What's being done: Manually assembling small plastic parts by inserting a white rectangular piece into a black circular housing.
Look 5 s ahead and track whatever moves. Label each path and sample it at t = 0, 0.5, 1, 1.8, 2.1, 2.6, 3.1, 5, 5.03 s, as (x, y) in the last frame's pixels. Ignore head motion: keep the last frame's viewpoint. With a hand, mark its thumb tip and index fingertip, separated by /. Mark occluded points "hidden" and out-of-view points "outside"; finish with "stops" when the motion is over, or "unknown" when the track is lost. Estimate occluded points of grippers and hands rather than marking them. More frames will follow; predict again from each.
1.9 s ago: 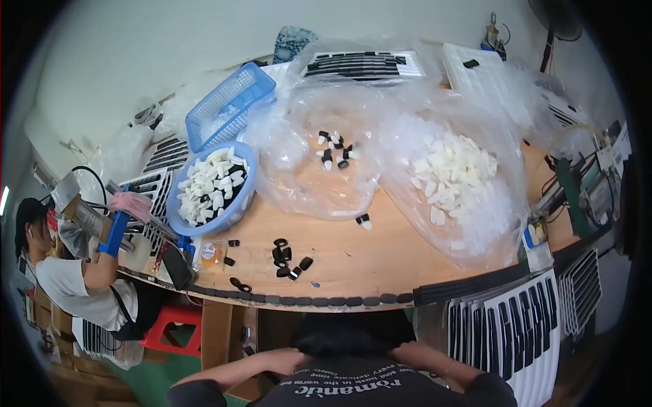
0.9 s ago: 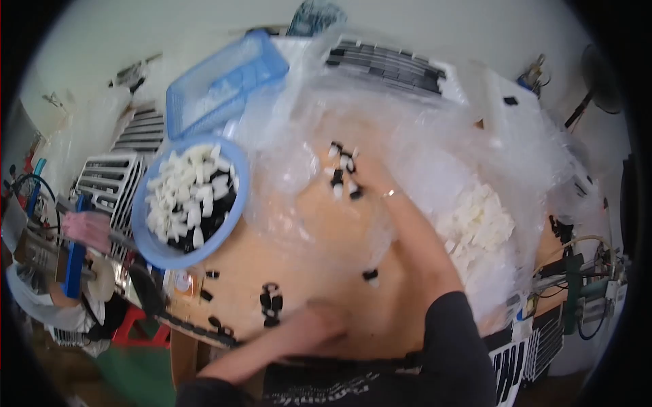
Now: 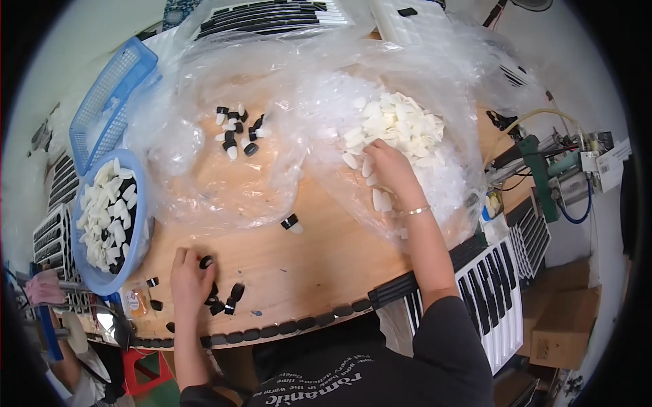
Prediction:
black oval housing: (206, 261) (248, 226) (251, 229) (262, 221) (263, 224) (263, 226) stops
white plastic insert: hidden (384, 141) (270, 224) (277, 218) (277, 222) (272, 221) (271, 226) (256, 235) (256, 236)
left hand: (206, 266)/(196, 260) (259, 234)/(252, 219) (260, 237)/(252, 219) (259, 233)/(256, 225) (260, 234)/(257, 232) (260, 234)/(261, 231) (256, 238)/(256, 234) stops
right hand: (373, 163)/(368, 153) (379, 145)/(379, 141) (276, 226)/(270, 218) (272, 225)/(264, 219) (268, 233)/(263, 222) (269, 237)/(278, 206) (269, 239)/(276, 222) (270, 244)/(269, 231) (271, 243)/(270, 231)

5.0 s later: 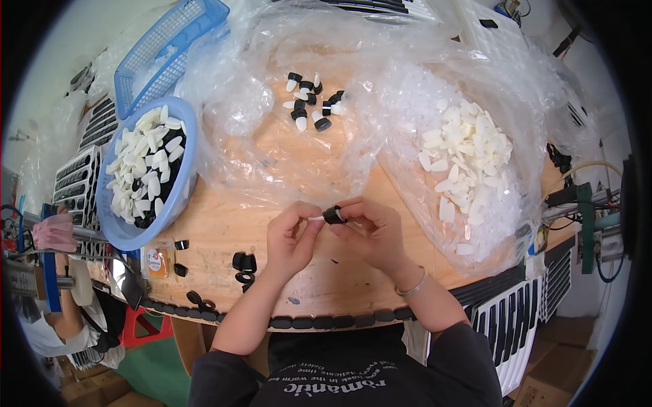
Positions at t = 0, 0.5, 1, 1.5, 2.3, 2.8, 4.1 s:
black oval housing: (333, 216) (332, 218) (331, 225) (331, 227) (317, 216) (332, 225) (324, 224)
white plastic insert: (318, 220) (318, 224) (320, 229) (332, 226) (317, 216) (332, 225) (324, 224)
left hand: (319, 224)/(319, 216) (319, 225)/(322, 218) (320, 230)/(323, 223) (318, 227)/(323, 220) (315, 222)/(310, 198) (329, 233)/(330, 206) (329, 231)/(318, 211)
right hand: (334, 232)/(337, 219) (334, 229)/(337, 220) (333, 235)/(339, 224) (335, 234)/(338, 226) (373, 216)/(380, 193) (455, 227)/(455, 220) (337, 231)/(338, 226)

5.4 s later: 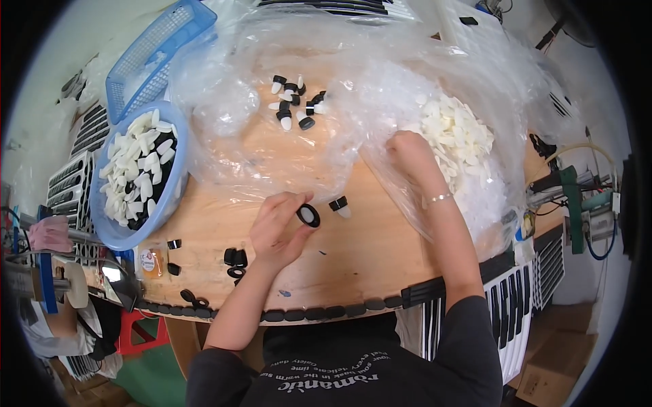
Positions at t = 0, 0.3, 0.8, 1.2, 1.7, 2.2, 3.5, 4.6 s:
black oval housing: (309, 215) (316, 214) (317, 212) (328, 217) (329, 224) (306, 120) (311, 110) (311, 110)
white plastic insert: (308, 215) (316, 214) hidden hidden hidden (299, 103) (302, 115) (302, 115)
black oval housing: hidden hidden hidden hidden hidden hidden (257, 216) (320, 203)
white plastic insert: hidden hidden hidden hidden hidden hidden (316, 207) (333, 207)
left hand: (312, 222)/(304, 195) (318, 223)/(313, 196) (318, 217)/(311, 196) (320, 223)/(322, 202) (329, 231)/(326, 207) (254, 245)/(238, 220) (258, 226)/(252, 209) (310, 214)/(310, 206)
right hand: (395, 149)/(395, 149) (415, 141)/(413, 138) (325, 211)/(328, 209) (333, 214)/(335, 212) (326, 218)/(332, 212) (328, 128)/(328, 115) (322, 208)/(318, 199) (325, 212)/(315, 201)

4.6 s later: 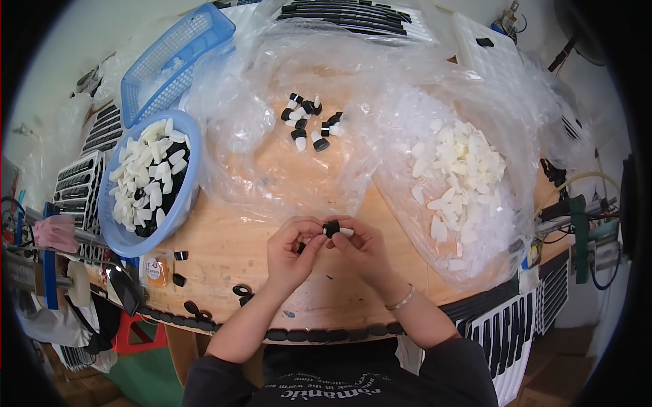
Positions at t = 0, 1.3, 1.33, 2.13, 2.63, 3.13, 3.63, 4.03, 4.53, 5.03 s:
black oval housing: (331, 228) (331, 237) (331, 237) (334, 238) (336, 236) (330, 237) (312, 233) (321, 233) stops
white plastic insert: (344, 232) (331, 236) (331, 236) (335, 237) (323, 243) (330, 237) (312, 233) (321, 233) stops
left hand: (321, 238)/(321, 230) (318, 243)/(318, 234) (318, 243)/(318, 234) (318, 241)/(320, 237) (322, 245)/(324, 240) (319, 247)/(325, 234) (314, 243)/(311, 220) (321, 248)/(318, 221) stops
right hand: (335, 237)/(326, 225) (331, 246)/(343, 235) (331, 246)/(343, 235) (330, 248)/(340, 240) (331, 248)/(339, 239) (331, 247)/(335, 238) (405, 209)/(408, 198) (444, 183)/(442, 178) (455, 245)/(460, 239) (440, 266)/(439, 254)

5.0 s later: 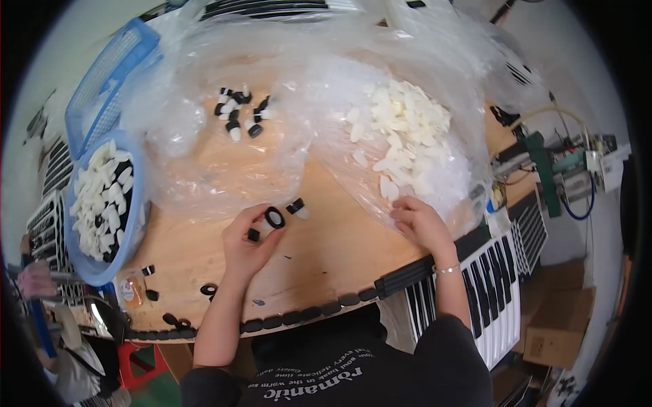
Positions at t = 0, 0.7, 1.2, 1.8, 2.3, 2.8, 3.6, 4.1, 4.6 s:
black oval housing: (274, 217) (281, 216) (270, 219) (273, 222) (301, 204) (314, 187) (306, 199) (294, 217) (281, 215)
white plastic insert: (274, 217) (281, 216) (270, 219) (280, 211) (287, 205) (299, 188) (292, 201) (282, 220) (273, 217)
left hand: (277, 231)/(266, 207) (285, 229)/(273, 207) (281, 227)/(263, 211) (274, 227)/(262, 209) (238, 244)/(224, 231) (112, 295)/(99, 302) (108, 300)/(89, 305) (245, 262)/(239, 246) (300, 223)/(299, 201)
right hand: (400, 226)/(396, 214) (378, 181)/(377, 173) (280, 216)/(283, 214) (279, 222)/(271, 212) (303, 207)/(297, 197) (315, 190)/(309, 183) (307, 201)/(301, 193) (295, 218)/(287, 212) (299, 211)/(290, 203)

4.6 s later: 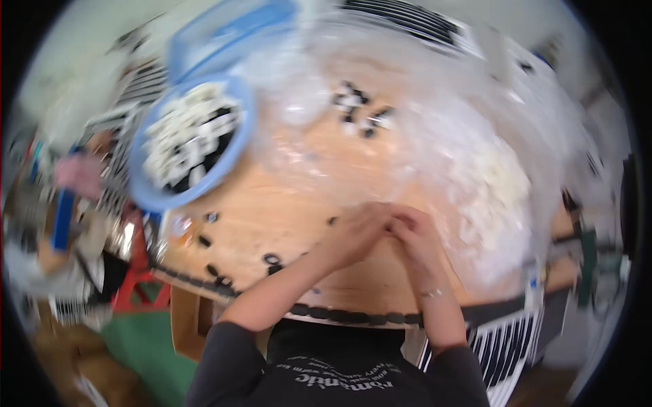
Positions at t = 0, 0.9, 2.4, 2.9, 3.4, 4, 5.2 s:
black oval housing: (371, 217) (349, 203) (378, 230) (373, 229) (387, 206) (379, 122) (388, 135)
white plastic insert: (362, 216) (348, 202) hidden hidden (372, 209) (370, 127) (381, 127)
left hand: (388, 232)/(398, 211) (353, 217)/(358, 187) (377, 238)/(386, 218) (373, 236)/(383, 216) (360, 213)/(361, 212) (365, 223)/(377, 210) (379, 225)/(383, 209)
right hand: (389, 220)/(383, 209) (464, 176)/(466, 173) (390, 222)/(392, 224) (374, 226)/(374, 221) (384, 212)/(382, 199) (431, 128)/(441, 113) (382, 223)/(380, 210)

